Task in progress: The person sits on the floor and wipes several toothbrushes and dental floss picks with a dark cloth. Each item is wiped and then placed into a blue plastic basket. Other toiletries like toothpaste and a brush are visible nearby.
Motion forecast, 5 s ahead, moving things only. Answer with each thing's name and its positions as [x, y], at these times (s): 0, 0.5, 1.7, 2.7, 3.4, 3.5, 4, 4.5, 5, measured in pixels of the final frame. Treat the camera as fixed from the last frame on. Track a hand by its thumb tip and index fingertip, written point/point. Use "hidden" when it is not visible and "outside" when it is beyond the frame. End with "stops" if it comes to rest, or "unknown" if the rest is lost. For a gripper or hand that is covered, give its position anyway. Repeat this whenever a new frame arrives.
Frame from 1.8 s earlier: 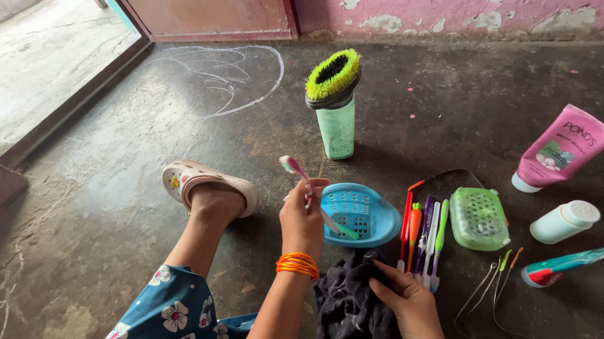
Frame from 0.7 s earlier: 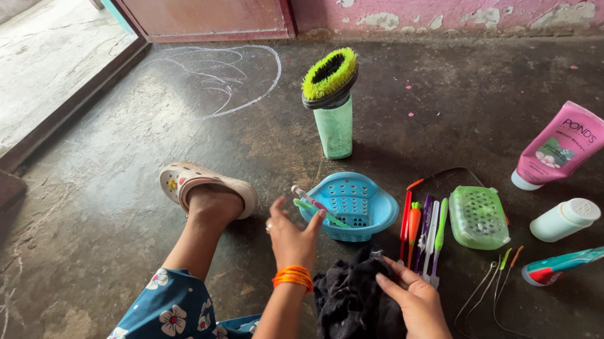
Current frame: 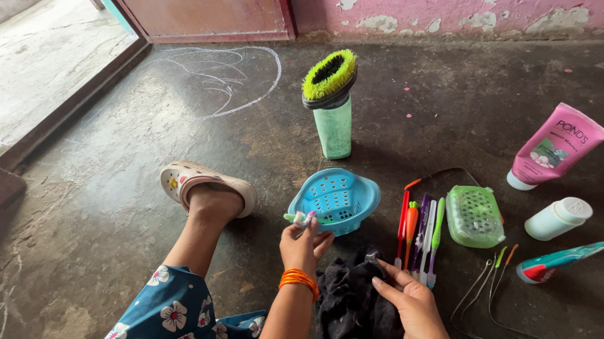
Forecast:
dark cloth: [357, 298] [359, 298] [371, 311] [361, 313] [381, 320] [390, 320] [366, 309] [369, 309] [376, 311]
red toothbrush: [402, 226] [402, 226] [401, 217] [381, 250] [353, 251] [374, 244] [403, 270] [394, 296] [394, 300]
left hand: [314, 217]/[309, 220] [327, 239]/[308, 240] [396, 241]/[384, 251] [364, 322]/[368, 307] [374, 282]/[370, 281] [377, 282]/[372, 276] [394, 306]/[397, 291] [366, 335]/[366, 328] [365, 331]/[367, 322]
right hand: [377, 279]/[374, 263] [375, 291]/[373, 273] [398, 301]/[383, 288] [381, 309]/[378, 294] [409, 304]/[401, 289] [419, 300]/[405, 285] [403, 302]/[395, 290] [412, 281]/[402, 275] [424, 266]/[414, 259]

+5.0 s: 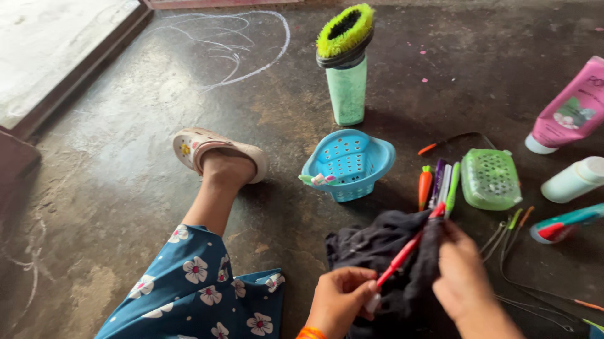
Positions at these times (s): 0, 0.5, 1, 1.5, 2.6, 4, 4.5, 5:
dark cloth: [385, 266] [383, 275] [378, 272] [376, 271] [369, 264] [379, 264] [364, 265] [373, 264]
red toothbrush: [404, 254] [391, 255] [396, 231] [391, 239] [326, 189] [325, 166] [323, 172] [323, 172]
left hand: [375, 283]/[375, 276] [356, 278]/[362, 274] [364, 265]/[367, 258] [364, 273]/[365, 260] [308, 177]/[298, 176] [379, 165]/[385, 154] [424, 210]/[413, 210] [424, 197]/[414, 199]
right hand: [434, 223]/[425, 217] [423, 233]/[414, 229] [393, 247]/[388, 237] [388, 254]/[383, 244] [409, 242]/[400, 235] [419, 248]/[407, 244] [402, 270]/[384, 267] [403, 258]/[384, 255]

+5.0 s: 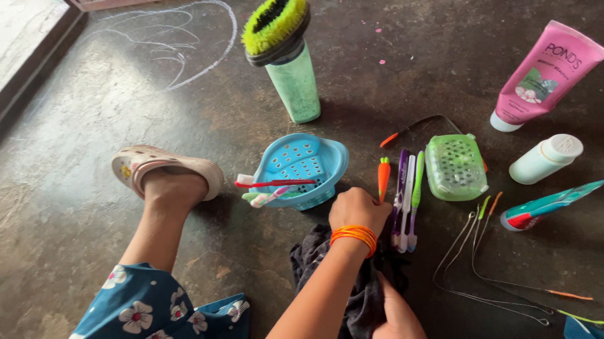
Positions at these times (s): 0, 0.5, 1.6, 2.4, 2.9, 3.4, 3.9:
dark cloth: [344, 280] [350, 293] [348, 294] [356, 300] [356, 299] [357, 296] [351, 298]
orange carrot-shaped toothbrush: [382, 189] [367, 213] [397, 235] [392, 246] [384, 254] [394, 250] [367, 261]
left hand: [385, 206]/[376, 208] [357, 241]/[354, 244] [351, 294]/[331, 277] [333, 293]/[330, 294] [325, 319]/[320, 315] [341, 317]/[339, 308] [336, 308]/[333, 301]
right hand: [375, 269]/[356, 267] [367, 275]/[352, 267] [364, 275]/[361, 265] [378, 261]/[377, 254] [401, 258]/[389, 251] [386, 262]/[381, 254] [379, 264]/[376, 253]

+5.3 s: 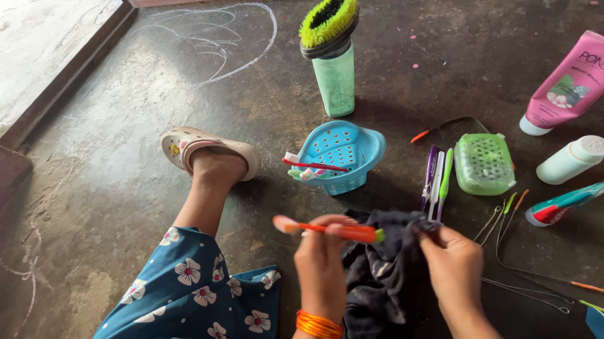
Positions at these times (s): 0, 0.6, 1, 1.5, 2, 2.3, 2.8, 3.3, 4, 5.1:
dark cloth: [385, 271] [381, 259] [377, 252] [379, 260] [365, 246] [358, 248] [360, 245] [359, 241] [363, 247] [360, 253]
orange carrot-shaped toothbrush: [330, 231] [387, 249] [411, 248] [399, 248] [363, 233] [335, 196] [319, 148] [329, 154] [327, 160] [333, 161]
left hand: [334, 221]/[346, 218] [383, 253]/[381, 240] [408, 272]/[396, 258] [373, 239]/[366, 235] [349, 178]/[350, 175] [312, 142]/[314, 141] [307, 130]/[298, 126] [325, 135]/[316, 139] [333, 160]/[319, 154] [429, 197]/[420, 199]
right hand: [417, 228]/[417, 221] [409, 227]/[404, 223] [430, 214]/[425, 213] [397, 227]/[390, 222] [371, 235]/[368, 244] [376, 235]/[375, 239] [382, 235]/[376, 228] [384, 225]/[379, 226] [394, 223]/[384, 221] [410, 253]/[398, 248]

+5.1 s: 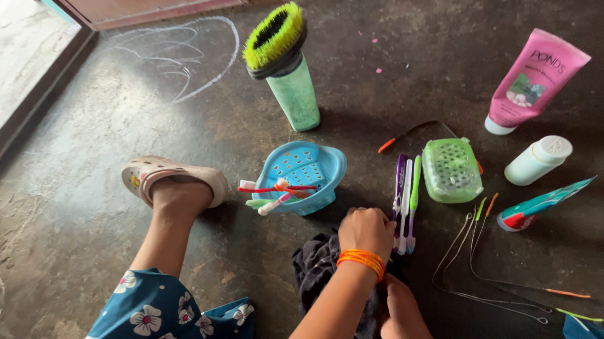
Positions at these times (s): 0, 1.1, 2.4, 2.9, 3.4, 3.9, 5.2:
dark cloth: [338, 281] [352, 299] [357, 292] [362, 288] [366, 293] [363, 287] [360, 284]
purple and white toothbrush: [397, 198] [380, 227] [397, 241] [377, 244] [366, 255] [375, 273] [381, 272]
left hand: [394, 225]/[386, 226] [361, 256]/[354, 257] [350, 295]/[350, 284] [359, 295]/[354, 289] [349, 293]/[337, 283] [353, 322]/[343, 317] [363, 311]/[360, 316]
right hand: [387, 277]/[377, 270] [371, 286]/[357, 277] [380, 265]/[370, 259] [389, 259]/[381, 253] [379, 260]/[374, 251] [404, 245]/[399, 245] [405, 240]/[397, 246]

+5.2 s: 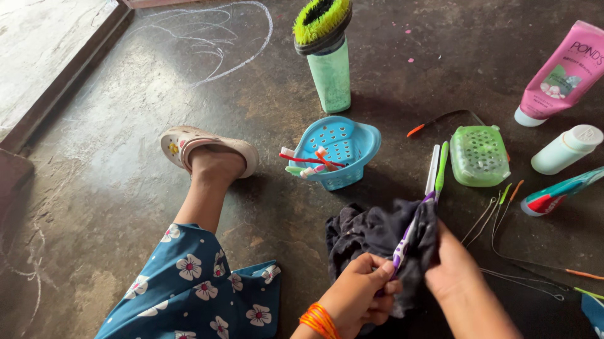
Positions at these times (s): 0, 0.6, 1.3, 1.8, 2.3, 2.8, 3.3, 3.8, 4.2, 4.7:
dark cloth: [383, 250] [400, 243] [395, 260] [382, 277] [393, 287] [384, 283] [391, 263] [392, 255] [383, 260] [395, 257]
purple and white toothbrush: [407, 236] [399, 213] [391, 209] [359, 170] [376, 194] [373, 204] [378, 219] [411, 215] [402, 213] [385, 216]
left hand: [390, 265]/[387, 270] [386, 248]/[389, 257] [389, 205]/[372, 197] [369, 150]/[367, 144] [391, 182]/[382, 180] [385, 172]/[385, 173] [407, 210]/[404, 200] [391, 214]/[393, 195] [361, 236]/[356, 223] [342, 223]/[339, 219]
right hand: [430, 212]/[422, 216] [447, 214]/[433, 214] [408, 231]/[388, 228] [385, 255]/[368, 257] [375, 250]/[360, 245] [381, 252]/[369, 255] [397, 233]/[383, 222] [390, 230]/[386, 218] [420, 216]/[417, 210] [460, 205]/[448, 201]

